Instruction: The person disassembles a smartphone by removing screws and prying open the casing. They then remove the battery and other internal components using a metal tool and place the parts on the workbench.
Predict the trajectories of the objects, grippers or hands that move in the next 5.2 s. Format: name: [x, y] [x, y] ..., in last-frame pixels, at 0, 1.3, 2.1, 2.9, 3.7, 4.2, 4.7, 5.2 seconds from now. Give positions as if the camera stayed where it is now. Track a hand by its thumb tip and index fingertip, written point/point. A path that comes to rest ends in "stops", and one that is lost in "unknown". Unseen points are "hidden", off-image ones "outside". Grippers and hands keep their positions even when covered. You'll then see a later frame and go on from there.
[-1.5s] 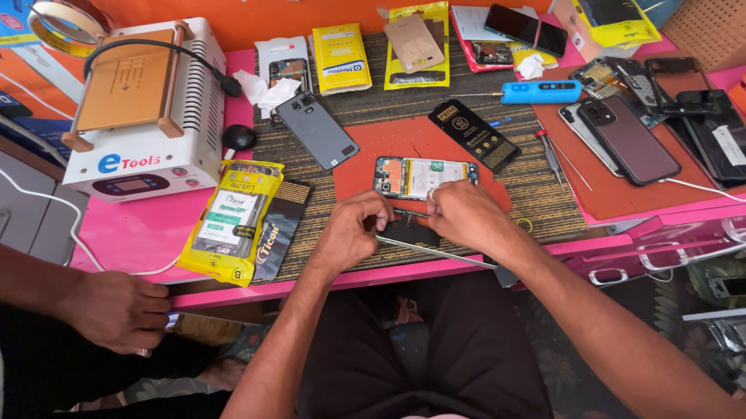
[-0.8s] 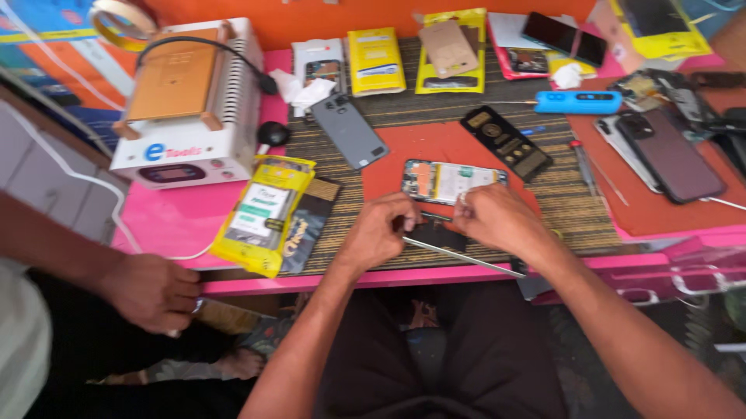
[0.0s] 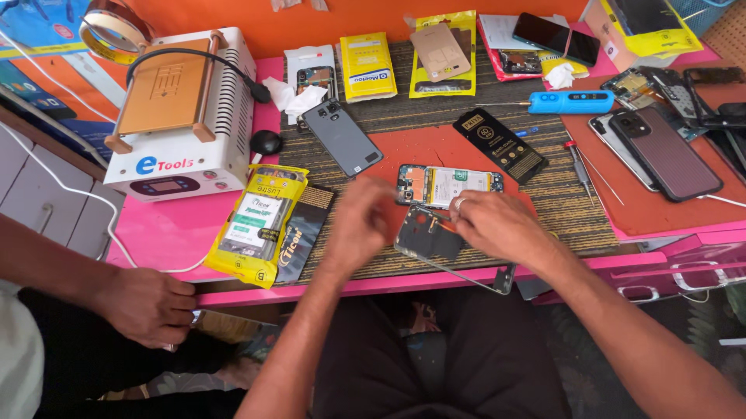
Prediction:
opened smartphone with exposed battery: [449, 187] [449, 187] [468, 190] [469, 200] stops
dark phone inner frame: [452, 250] [351, 136] [330, 161] [340, 163] stops
left hand: [369, 216]/[391, 197] [338, 131]/[344, 131] [322, 161]/[318, 157] [336, 164]/[329, 164] stops
right hand: [457, 221]/[461, 221] [390, 106]/[391, 106] [488, 216]/[463, 169] [455, 185]/[451, 183] [456, 187]/[450, 183] [487, 192]/[478, 177] [478, 188]/[475, 178] [490, 179]/[481, 175]

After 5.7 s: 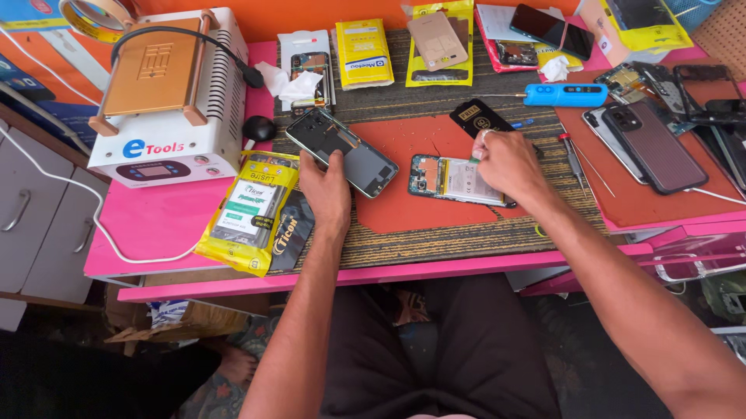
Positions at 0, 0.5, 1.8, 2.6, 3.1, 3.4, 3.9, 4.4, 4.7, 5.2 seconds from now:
right hand: [487, 150]/[480, 151] [472, 162]/[466, 159] [489, 156]/[484, 153] [483, 158]/[478, 152] [492, 158]/[481, 154] [486, 165]/[484, 159] [478, 168]/[492, 165] [485, 169]/[493, 164] [478, 162]/[484, 154] [477, 219]/[469, 157]

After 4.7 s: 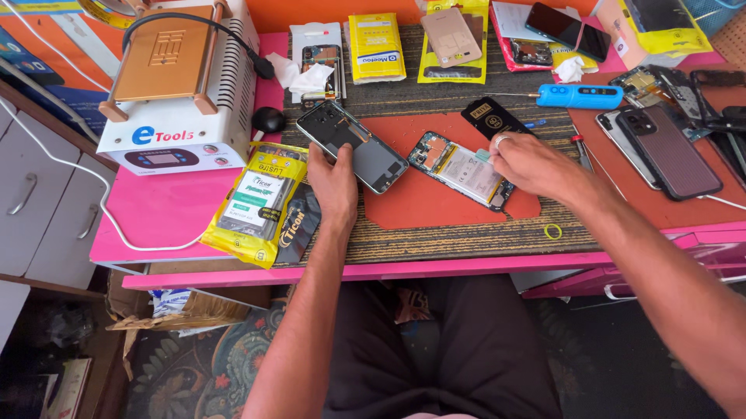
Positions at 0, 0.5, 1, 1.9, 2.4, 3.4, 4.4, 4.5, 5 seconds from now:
opened smartphone with exposed battery: [462, 170] [463, 189] stops
dark phone inner frame: [352, 147] [348, 147] [348, 148] [344, 146] [346, 148] [365, 174] [377, 177] stops
left hand: [346, 147]/[340, 141] [341, 145]/[335, 133] [341, 147]/[337, 139] [338, 145]/[338, 147] [342, 147]/[340, 149] [352, 172]/[334, 171] [393, 144]/[395, 139] [401, 144]/[395, 138] [370, 164]/[377, 159]
right hand: [488, 161]/[494, 153] [486, 218]/[479, 155] [458, 131]/[453, 121] [457, 131]/[442, 126] [445, 128]/[448, 129] [411, 142]/[403, 137] [434, 143]/[436, 143] [427, 146]/[429, 144] [442, 118]/[441, 118]

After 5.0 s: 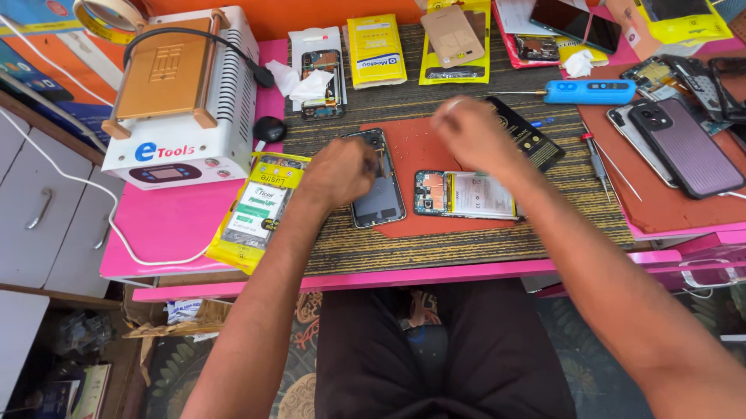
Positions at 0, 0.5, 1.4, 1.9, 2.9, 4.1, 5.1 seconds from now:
left hand: [366, 171]/[373, 165] [386, 145]/[389, 139] [396, 148]/[392, 142] [380, 152]/[376, 148] [394, 127]/[387, 121] [406, 138]/[392, 132] [373, 173]/[376, 172]
right hand: [439, 123]/[438, 123] [467, 115]/[470, 116] stops

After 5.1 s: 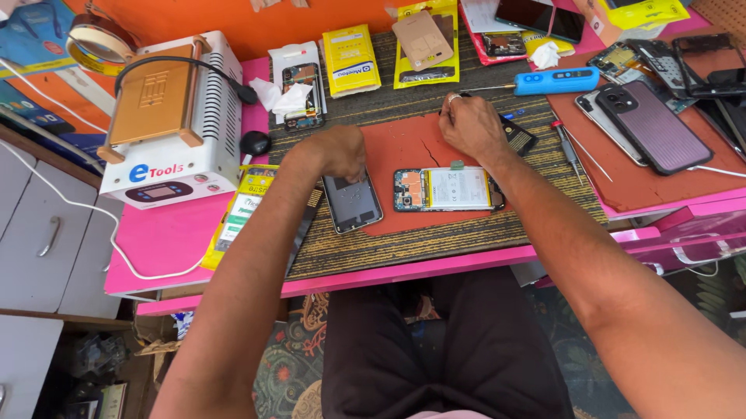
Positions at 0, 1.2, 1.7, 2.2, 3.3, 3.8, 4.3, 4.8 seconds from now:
left hand: [351, 177]/[355, 175] [392, 140]/[387, 130] [361, 155]/[355, 151] [388, 136]/[384, 134] [393, 143]/[388, 136] [396, 130]/[391, 129] [352, 187]/[349, 174] [322, 196]/[302, 206]
right hand: [444, 111]/[448, 111] [443, 108]/[446, 108] [441, 110]/[445, 110] [441, 112]/[445, 112] [442, 111]/[445, 110] [443, 111]/[446, 110] [440, 111]/[441, 110] [403, 135]/[396, 134]

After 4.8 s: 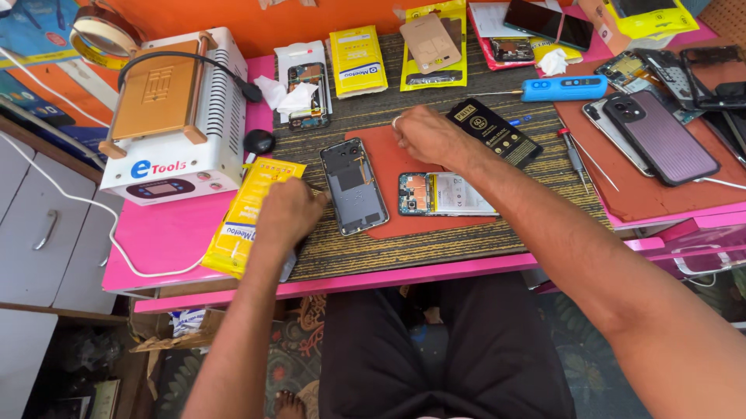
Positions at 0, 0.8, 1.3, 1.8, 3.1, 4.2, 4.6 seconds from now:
dark phone inner frame: [353, 186] [353, 180] [364, 190] [358, 192] [427, 142] [398, 136] hidden
yellow Meetoo packet: [253, 216] [253, 216] [253, 216] [264, 198] [329, 143] [340, 168] [339, 170]
left hand: [328, 197]/[307, 207] [382, 210]/[320, 157] [342, 205]/[291, 143] [292, 199]/[228, 167] [347, 174]/[371, 125] [382, 181]/[358, 113] [388, 174]/[357, 101]
right hand: [411, 139]/[404, 138] [387, 155]/[350, 141] [403, 187]/[362, 157] [396, 198]/[351, 168] [452, 163]/[431, 121] [409, 124]/[422, 92] [377, 138]/[371, 128]

